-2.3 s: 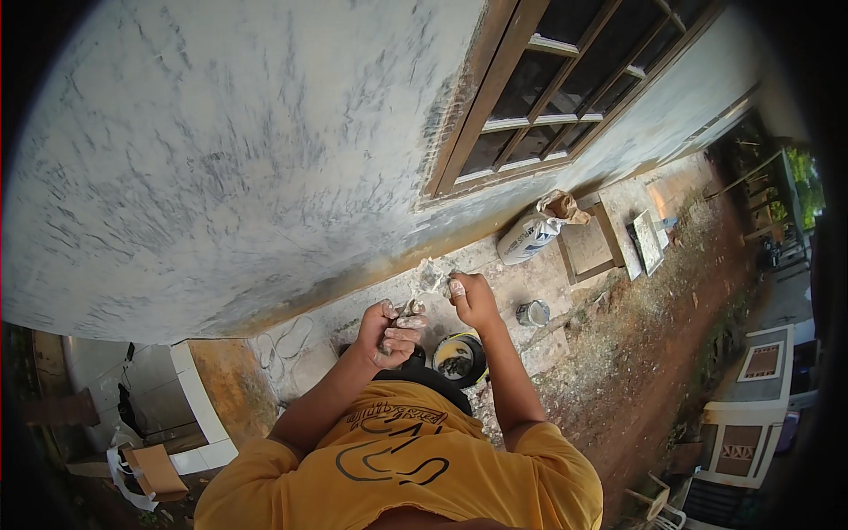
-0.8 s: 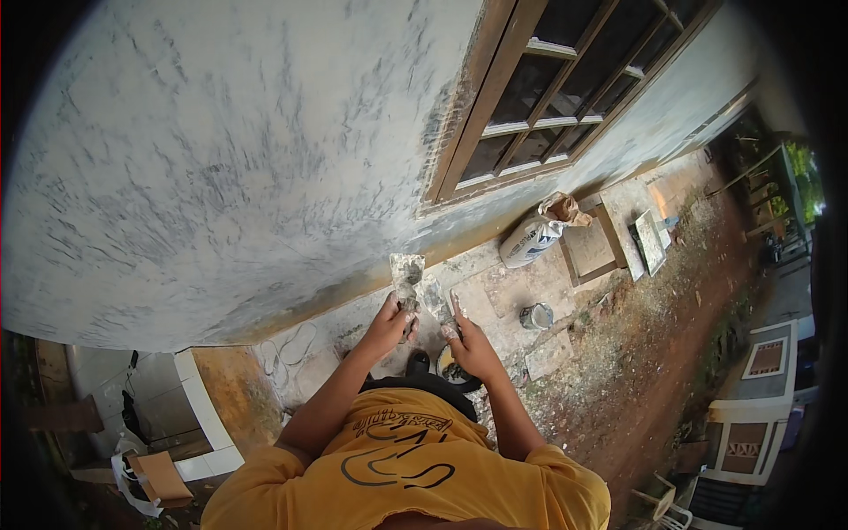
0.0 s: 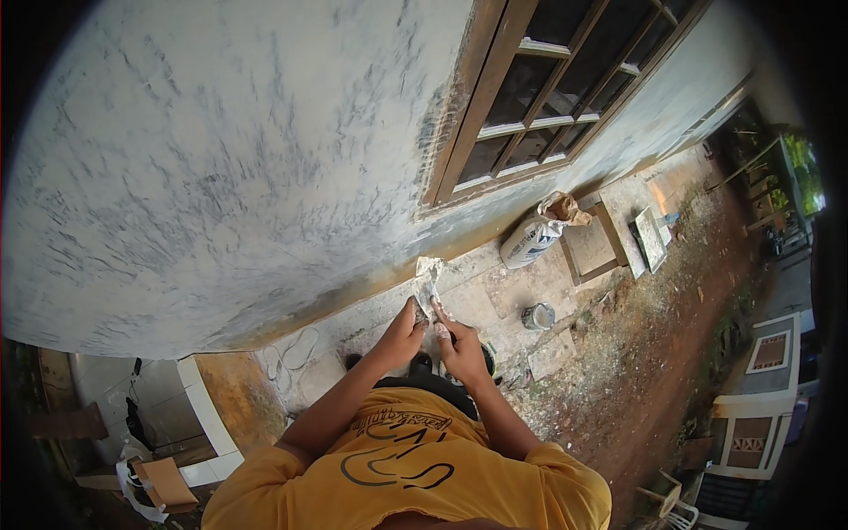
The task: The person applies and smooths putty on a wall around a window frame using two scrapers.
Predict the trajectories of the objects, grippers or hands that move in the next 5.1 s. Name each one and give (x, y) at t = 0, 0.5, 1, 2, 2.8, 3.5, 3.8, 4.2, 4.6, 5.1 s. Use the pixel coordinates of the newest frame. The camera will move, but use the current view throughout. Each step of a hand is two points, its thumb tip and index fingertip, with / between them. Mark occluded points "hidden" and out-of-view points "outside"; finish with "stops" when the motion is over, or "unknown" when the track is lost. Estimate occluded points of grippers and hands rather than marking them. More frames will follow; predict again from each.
wide metal scraper: (421, 299) (417, 289) (419, 292) (416, 298) (433, 293) (438, 286) (447, 301) (426, 301) (422, 304) (423, 307)
narrow metal scraper: (432, 305) (465, 275) (478, 277) (450, 306) (476, 279) (471, 323) (477, 302) (462, 244) (441, 214) (444, 211)
left hand: (423, 323)/(424, 294) (422, 323)/(426, 304) (422, 328)/(428, 311) (420, 317)/(423, 289) (436, 332)/(442, 309) (453, 321)/(451, 295) (456, 325)/(455, 300) (439, 325)/(434, 305) (435, 326)/(431, 309) (437, 329)/(432, 312)
right hand: (441, 332)/(437, 310) (466, 291)/(477, 263) (488, 279)/(485, 275) (451, 330)/(444, 318) (499, 295)/(483, 276) (484, 339)/(470, 323) (487, 314)/(473, 301) (467, 259)/(460, 248) (453, 224)/(440, 214) (460, 217)/(447, 208)

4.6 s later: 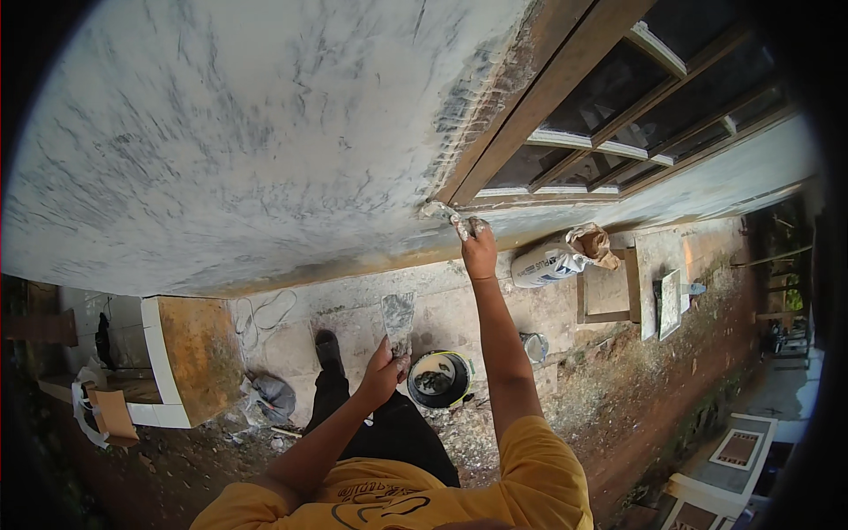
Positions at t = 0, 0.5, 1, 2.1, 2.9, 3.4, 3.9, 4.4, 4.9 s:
wide metal scraper: (398, 325) (398, 329) (396, 330) (395, 330) (395, 326) (395, 324) (381, 316) (366, 293) (323, 272)
narrow metal scraper: (454, 219) (460, 216) (457, 216) (462, 208) (474, 209) (469, 207) (485, 208) (448, 217) (490, 208)
left hand: (406, 357)/(408, 333) (406, 359)/(408, 337) (404, 362)/(406, 342) (404, 362)/(404, 343) (405, 358)/(405, 336) (405, 355)/(404, 338) (388, 351)/(389, 331) (369, 338)/(377, 311) (330, 316)/(337, 298)
right hand: (466, 234)/(454, 219) (478, 229)/(464, 214) (473, 230)/(460, 215) (475, 223)/(465, 210) (483, 225)/(472, 209) (483, 224)/(476, 211) (501, 232)/(491, 217) (465, 243)/(459, 233) (500, 237)/(495, 218)

